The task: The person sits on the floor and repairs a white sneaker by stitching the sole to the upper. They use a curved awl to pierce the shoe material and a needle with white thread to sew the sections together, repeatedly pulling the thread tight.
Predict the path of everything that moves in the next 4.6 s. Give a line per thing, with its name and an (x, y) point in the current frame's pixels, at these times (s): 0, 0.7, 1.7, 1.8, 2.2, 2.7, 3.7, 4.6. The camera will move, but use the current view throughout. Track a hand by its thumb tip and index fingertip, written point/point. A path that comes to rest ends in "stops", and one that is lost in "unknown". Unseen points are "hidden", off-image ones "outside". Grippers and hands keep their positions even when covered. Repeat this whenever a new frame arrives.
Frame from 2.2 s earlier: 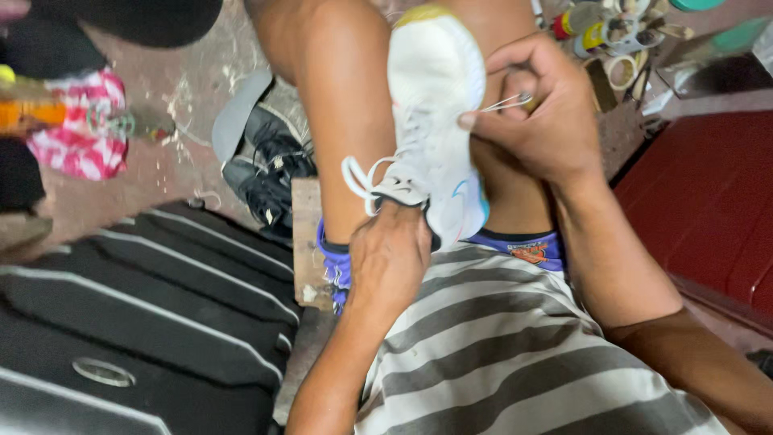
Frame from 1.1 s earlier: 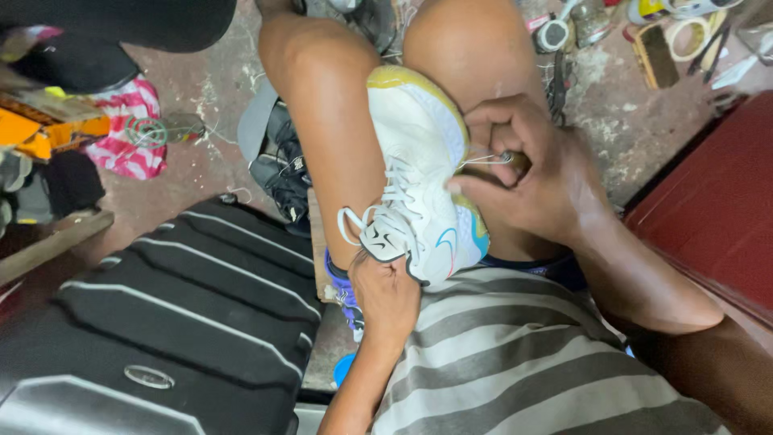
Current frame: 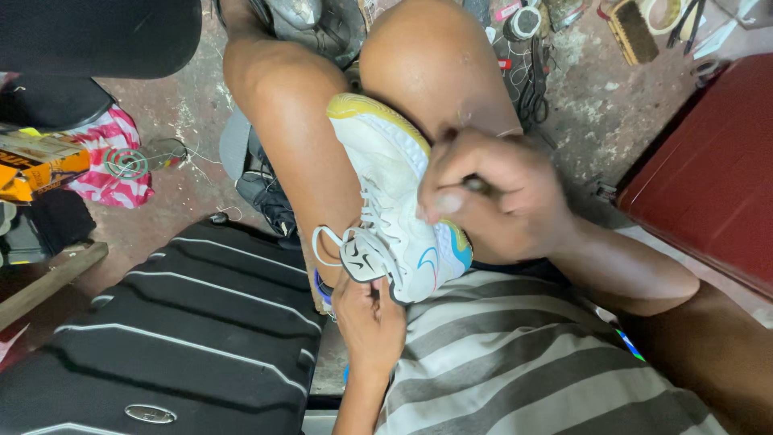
white sneaker: (396, 199) (400, 202) (412, 222) (411, 223) (411, 222) (411, 222) (406, 214) (450, 211)
wooden-handled awl: (476, 184) (469, 172) (534, 202) (523, 202) (495, 200) (454, 194) hidden (538, 184)
white thread: hidden hidden (493, 126) (493, 126) (493, 126) (493, 126) (493, 126) (362, 296)
left hand: (380, 277)/(383, 274) (376, 285)/(379, 284) (409, 282)/(408, 257) (413, 283)/(412, 256) (426, 291)/(422, 257) (427, 291)/(424, 277) (433, 285)/(420, 250) (319, 321)/(325, 317)
right hand: (433, 201)/(449, 200) (420, 168)/(434, 169) (511, 200)/(494, 179) (491, 200)/(477, 181) (468, 199)/(450, 175) (469, 204)/(442, 170) (447, 197)/(440, 189) (507, 181)/(504, 178)

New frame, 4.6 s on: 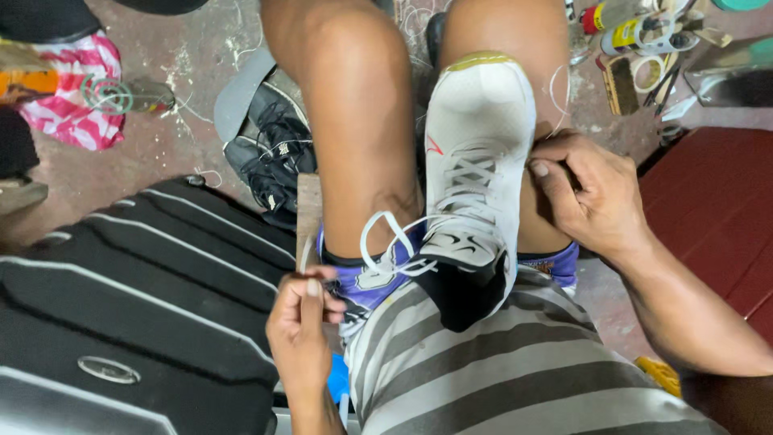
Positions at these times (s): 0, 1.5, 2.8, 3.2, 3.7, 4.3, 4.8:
white sneaker: (477, 187) (464, 165) (466, 138) (482, 138) (463, 162) (443, 174) (402, 202)
wooden-handled awl: (565, 173) hidden hidden (569, 163) (569, 163) (569, 163) (535, 156)
white thread: (362, 268) (436, 253) (410, 251) (419, 267) (497, 121) (493, 123) (507, 130)
left hand: (318, 283)/(324, 281) (404, 292)/(397, 291) (388, 279)/(380, 275) (397, 289)/(401, 284) (433, 255)/(415, 225) (381, 247)/(380, 236) (383, 244)/(386, 236)
right hand: (541, 163)/(538, 160) (455, 244)/(431, 224) (427, 207)/(426, 187) (424, 215)/(438, 203) (427, 275)/(414, 248) (429, 275)/(419, 249) (549, 177)/(542, 129)

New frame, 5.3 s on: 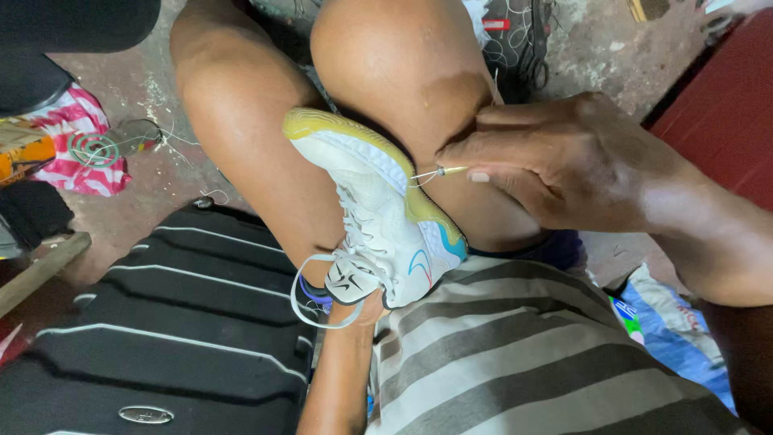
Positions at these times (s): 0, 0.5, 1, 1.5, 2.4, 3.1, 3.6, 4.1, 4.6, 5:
white sneaker: (377, 211) (378, 215) (378, 215) (378, 215) (379, 211) (379, 212) (372, 164) (369, 163) (359, 156) (365, 158)
wooden-handled awl: (459, 170) (452, 168) (449, 166) (452, 173) (442, 169) (539, 159) (479, 213) (552, 190) (534, 182) (519, 176)
white thread: (425, 179) (425, 185) (425, 188) (425, 189) (432, 171) (449, 167) (465, 170) (479, 202) (501, 125) (495, 123)
left hand: (368, 249)/(371, 231) (368, 252)/(368, 231) (367, 256)/(366, 229) (375, 275)/(372, 243) (379, 273)/(373, 236) (278, 318)/(255, 295) (459, 197)/(459, 181) (450, 203)/(452, 135) (476, 215)/(421, 124) (481, 210)/(430, 124)
right hand: (478, 175)/(435, 159) (493, 168)/(445, 159) (516, 158)/(439, 159) (467, 185)/(437, 169) (423, 185)/(473, 163) (482, 177)/(545, 150) (485, 246)/(500, 196) (510, 224)/(517, 211) (578, 86)/(583, 72) (606, 104)/(604, 74)

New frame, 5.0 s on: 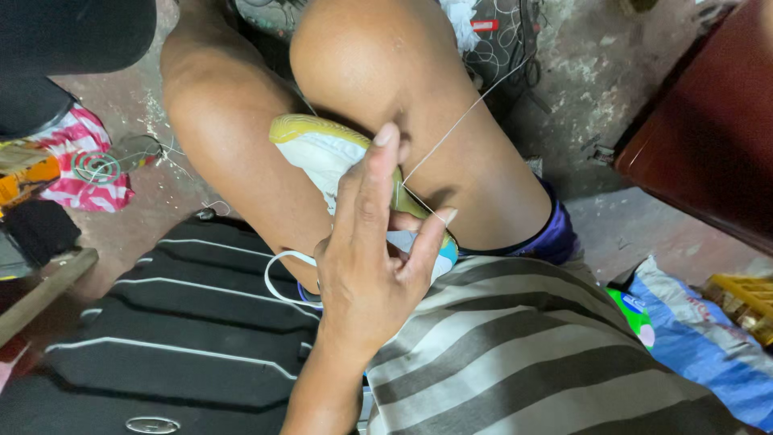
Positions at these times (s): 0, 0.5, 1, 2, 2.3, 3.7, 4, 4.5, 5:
white sneaker: (329, 169) (367, 202) (378, 184) (374, 200) (368, 194) (367, 212) stops
wooden-handled awl: (488, 174) (470, 170) (464, 160) (454, 165) (446, 154) (426, 195) (486, 175) (395, 223) (403, 189)
white thread: (459, 123) (430, 178) (450, 148) (440, 150) (443, 126) (417, 184) (421, 179) (430, 116) (435, 102)
left hand: (449, 210)/(378, 133) (347, 274)/(340, 236) (382, 308)/(361, 293) (346, 327)/(346, 353) (343, 323)/(355, 329) (368, 276)/(370, 273) (375, 286)/(359, 260) (380, 279)/(390, 283) (409, 323)/(390, 277)
right hand: (575, 94)/(568, 64) (459, 180)/(434, 142) (420, 205)/(423, 116) (392, 204)/(404, 126) (393, 198)/(403, 122) (409, 217)/(418, 183) (437, 194)/(455, 189) (349, 223)/(370, 217) (355, 193)/(374, 188)

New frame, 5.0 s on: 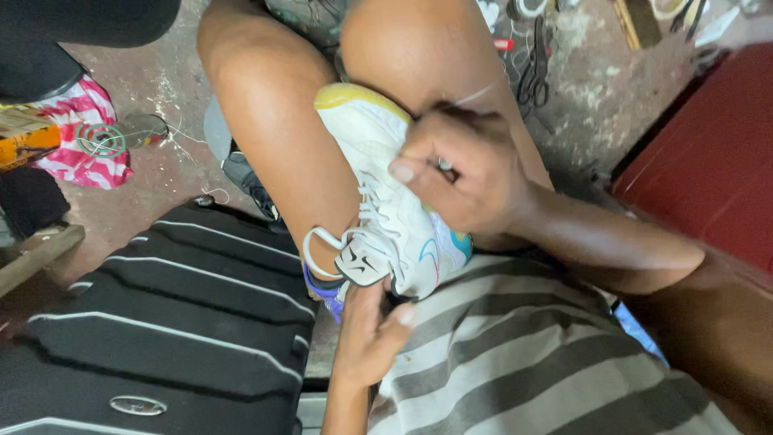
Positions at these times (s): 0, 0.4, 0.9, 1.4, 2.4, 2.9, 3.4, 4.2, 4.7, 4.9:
white sneaker: (384, 193) (387, 193) (397, 213) (396, 212) (391, 200) (398, 202) (379, 204) (443, 186) (413, 208) (383, 235)
wooden-handled awl: (444, 167) (574, 104) (494, 197) (445, 193) (440, 174) (434, 182) (482, 166) (556, 143) (521, 151) (521, 152)
white thread: (477, 94) (476, 119) (476, 119) (476, 119) (476, 119) (476, 119) hidden hidden (381, 306) (362, 335)
left hand: (420, 306)/(402, 262) (421, 265)/(408, 237) (425, 293)/(415, 292) (416, 284)/(411, 255) (423, 279)/(423, 266) (433, 284)/(427, 268) (420, 273)/(404, 241) (348, 309)/(316, 284) (377, 320)/(372, 318) (343, 368)/(351, 360)
right hand: (399, 164)/(416, 163) (590, 66)/(557, 80) (470, 192)/(444, 167) (469, 183)/(436, 157) (465, 174)/(429, 157) (422, 174)/(436, 166) (404, 172)/(407, 160) (510, 159)/(520, 162) (475, 177)/(473, 169) (411, 303)/(404, 256)

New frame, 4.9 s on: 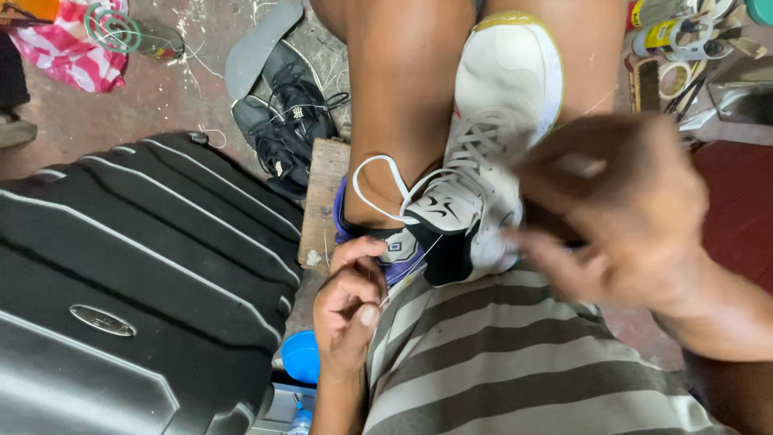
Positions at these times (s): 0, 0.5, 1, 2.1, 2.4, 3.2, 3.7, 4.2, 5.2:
white sneaker: (489, 145) (503, 123) (509, 108) (499, 117) (468, 127) (421, 180) (436, 173) (428, 176) (430, 179)
wooden-handled awl: (582, 139) (583, 140) (584, 141) (584, 141) (584, 141) (556, 164) stops
white thread: (413, 266) (446, 252) (437, 239) (606, 105) (569, 109) (561, 110) (523, 181) (518, 178) (513, 177)
left hand: (372, 307)/(374, 306) (410, 287)/(412, 289) (416, 229)/(427, 221) (470, 242)/(447, 201) (447, 205)/(433, 186) (420, 242)/(428, 239) (418, 213)/(425, 191) (419, 209)/(425, 187) (418, 202)/(427, 180)
right hand: (493, 227)/(511, 167) (460, 218)/(433, 181) (440, 184)/(455, 161) (473, 226)/(477, 186) (467, 228)/(459, 190) (578, 158)/(571, 133) (565, 155)/(560, 141) (551, 150)/(546, 136) (551, 152)/(548, 138)

